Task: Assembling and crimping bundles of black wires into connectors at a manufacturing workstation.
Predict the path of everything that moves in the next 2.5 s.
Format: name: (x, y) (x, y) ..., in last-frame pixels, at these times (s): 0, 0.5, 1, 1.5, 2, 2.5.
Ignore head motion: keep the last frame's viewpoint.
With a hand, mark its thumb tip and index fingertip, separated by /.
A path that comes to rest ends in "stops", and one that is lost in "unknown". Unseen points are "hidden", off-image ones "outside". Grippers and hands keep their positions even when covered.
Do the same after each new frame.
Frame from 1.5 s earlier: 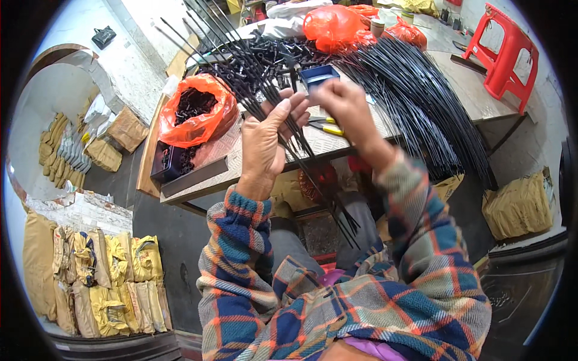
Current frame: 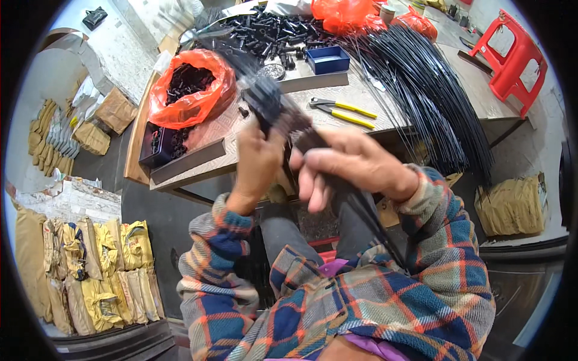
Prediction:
bundle of thin black rods: (303, 140) (300, 143) (297, 151) (304, 151) (300, 149) (299, 151)
left hand: (290, 125)/(298, 118) (268, 76)/(277, 58) (311, 159)/(311, 122) (299, 149)/(307, 118) (288, 144)/(305, 116) (286, 143)/(302, 118)
right hand: (313, 157)/(297, 166) (302, 172)/(296, 173) (315, 178)/(311, 169) (320, 54)/(319, 50) (328, 61)/(325, 58) (306, 77)/(297, 76)

